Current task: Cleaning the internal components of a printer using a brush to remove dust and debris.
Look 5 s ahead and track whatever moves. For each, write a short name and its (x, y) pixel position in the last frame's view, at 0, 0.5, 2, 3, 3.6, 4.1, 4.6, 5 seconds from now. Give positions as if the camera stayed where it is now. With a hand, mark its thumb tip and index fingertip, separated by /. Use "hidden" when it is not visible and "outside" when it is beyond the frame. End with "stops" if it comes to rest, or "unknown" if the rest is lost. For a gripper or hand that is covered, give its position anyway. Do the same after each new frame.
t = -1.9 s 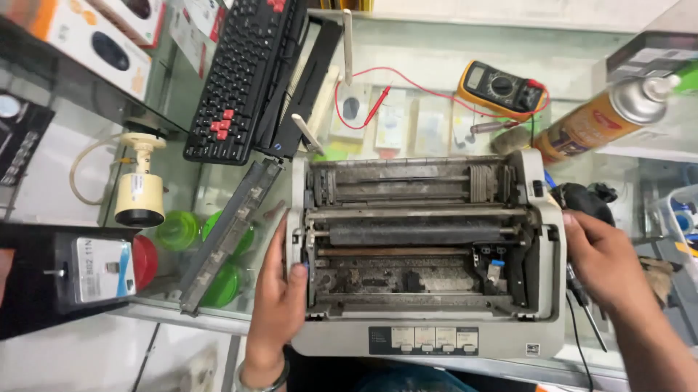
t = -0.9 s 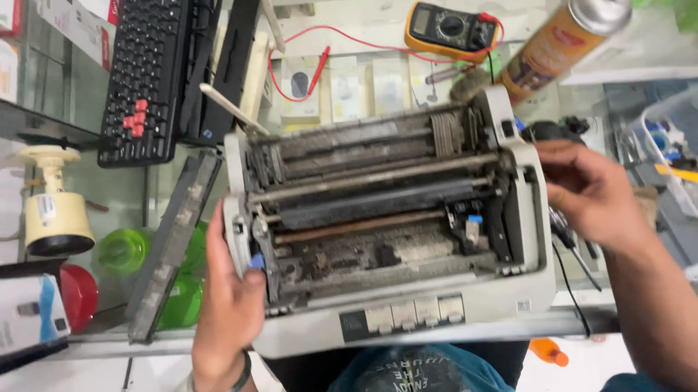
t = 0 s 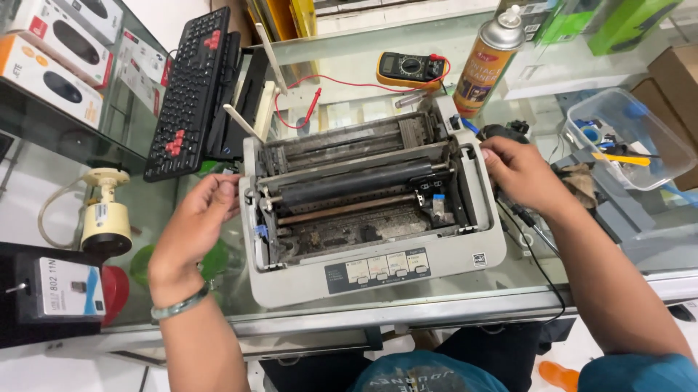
paintbrush with red-tipped handle: (446, 105) (446, 105) (446, 105) hidden (480, 110) (492, 49) (312, 164) (424, 147)
left hand: (220, 184)/(236, 180) (209, 132)/(220, 139) (226, 147)/(236, 137) (221, 150)/(234, 141) (221, 154)/(233, 143) (212, 157)/(220, 139) (188, 155)/(194, 134) (204, 157)/(207, 139)
right hand: (483, 150)/(473, 150) (480, 161)/(470, 138) (476, 161)/(468, 140) (460, 139)/(459, 133) (489, 111)/(494, 91) (500, 38)/(483, 50) (313, 164)/(311, 157) (428, 140)/(425, 137)

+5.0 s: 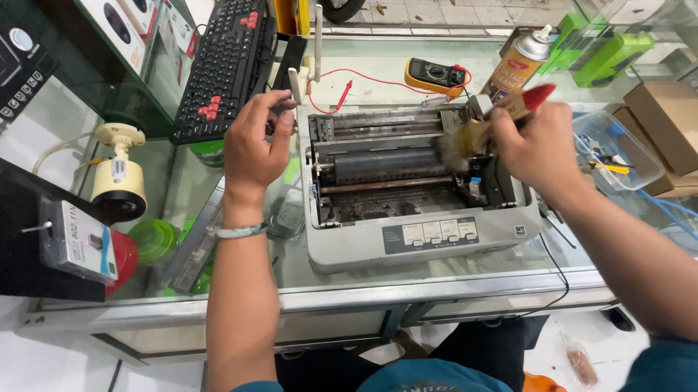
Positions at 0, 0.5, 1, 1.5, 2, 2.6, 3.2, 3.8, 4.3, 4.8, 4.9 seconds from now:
grey dot-matrix printer: (417, 183) (417, 183) (417, 183) (417, 183) (417, 183) (417, 183) (417, 183) (417, 183) (401, 181) (395, 191) (393, 196)
paintbrush with red-tipped handle: (491, 126) (440, 126) (459, 105) (426, 178) (347, 157) (459, 130) (499, 127) (507, 128) (559, 150) (510, 112) (503, 104)
left hand: (287, 110)/(288, 94) (298, 113)/(299, 97) (286, 116)/(290, 100) (278, 113)/(282, 97) (277, 115)/(281, 99) (285, 117)/(288, 101) (300, 121)/(299, 103) (305, 118)/(304, 99) (303, 162)/(332, 125) (302, 226)/(318, 186) (306, 238)/(313, 197)
right hand: (495, 121)/(489, 119) (438, 123)/(436, 116) (466, 96)/(456, 102) (439, 194)/(454, 194) (358, 169)/(365, 168) (472, 138)/(459, 129) (511, 129)/(504, 132) (509, 126)/(515, 144) (570, 158)/(563, 146) (517, 111)/(507, 102) (511, 107)/(509, 92)

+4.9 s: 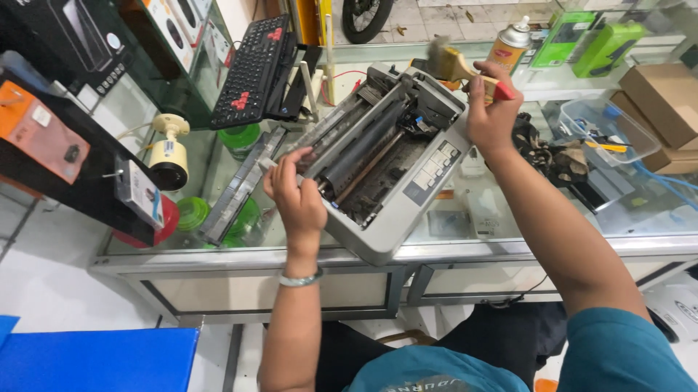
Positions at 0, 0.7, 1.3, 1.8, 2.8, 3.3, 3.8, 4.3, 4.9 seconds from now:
paintbrush with red-tipped handle: (471, 72) (406, 116) (377, 135) (472, 56) (423, 67) (435, 70) (411, 70) (406, 94) (380, 128)
left hand: (308, 187)/(313, 151) (305, 186)/(299, 158) (302, 183)/(295, 158) (306, 184)/(296, 156) (315, 187)/(302, 162) (314, 184)/(301, 161) (308, 182)/(295, 161) (306, 181)/(281, 160) (306, 180)/(273, 159)
right hand: (478, 74)/(476, 62) (410, 106)/(408, 111) (377, 121)/(383, 138) (445, 34)/(443, 48) (408, 77)/(417, 102) (430, 91)/(422, 90) (409, 23)/(399, 70) (393, 83)/(397, 99) (369, 124)/(371, 132)

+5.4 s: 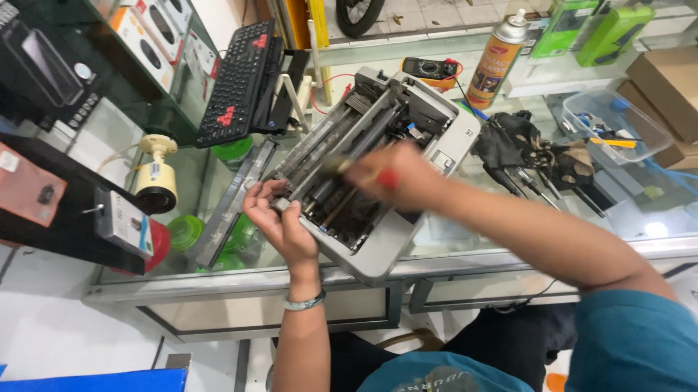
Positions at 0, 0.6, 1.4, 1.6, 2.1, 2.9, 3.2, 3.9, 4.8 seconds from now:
paintbrush with red-tipped handle: (354, 171) (321, 208) (412, 76) (411, 70) (427, 71) (447, 12) (335, 181) (396, 132) (337, 194)
right hand: (357, 181)/(355, 181) (321, 217)/(320, 211) (406, 96)/(397, 90) (404, 69)/(415, 87) (420, 87)/(405, 84) outside/(454, 27) (333, 188)/(322, 187) (402, 155)/(386, 140) (342, 214)/(322, 204)

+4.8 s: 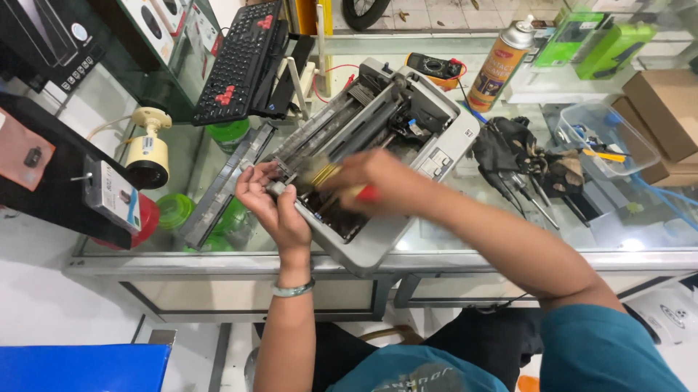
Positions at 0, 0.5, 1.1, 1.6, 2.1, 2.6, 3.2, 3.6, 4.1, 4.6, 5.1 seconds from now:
paintbrush with red-tipped handle: (336, 182) (323, 212) (461, 21) (429, 64) (424, 63) (367, 110) (350, 141) (415, 76) (397, 93) (409, 111) (366, 151)
left hand: (291, 186)/(249, 168) (291, 186)/(249, 170) (291, 193)/(261, 170) (292, 193)/(262, 171) (293, 191)/(264, 170) (289, 191)/(259, 172) (288, 191)/(257, 171) (289, 191)/(259, 173) (288, 191)/(258, 173) (288, 193)/(257, 172) (285, 186)/(251, 170)
right hand: (339, 202)/(320, 191) (333, 234)/(322, 230) (450, 11)/(438, 5) (415, 68)/(409, 83) (428, 90)/(418, 71) (366, 85)/(358, 104) (341, 138)/(336, 148) (407, 52)/(404, 71) (393, 85)/(390, 90) (404, 111)/(403, 111) (366, 173)/(360, 163)

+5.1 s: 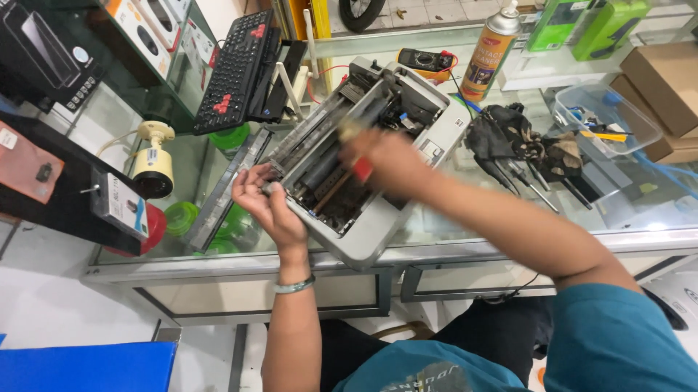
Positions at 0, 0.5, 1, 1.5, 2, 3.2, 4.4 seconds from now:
grey dot-matrix printer: (365, 163) (367, 163) (371, 156) (368, 158) (355, 150) (363, 155) (364, 150)
paintbrush with red-tipped handle: (354, 147) (422, 58) (407, 56) (421, 62) (472, 28) (431, 77) (344, 159)
left hand: (277, 186)/(244, 172) (274, 189)/(250, 173) (276, 187)/(254, 173) (279, 191)/(254, 174) (276, 189)/(251, 175) (276, 190)/(251, 174) (266, 193)/(259, 177)
right hand: (357, 169)/(349, 159) (416, 47)/(416, 60) (424, 68)/(393, 64) (411, 74)/(400, 74) (453, 27)/(467, 36) (404, 77)/(434, 80) (317, 155)/(334, 174)

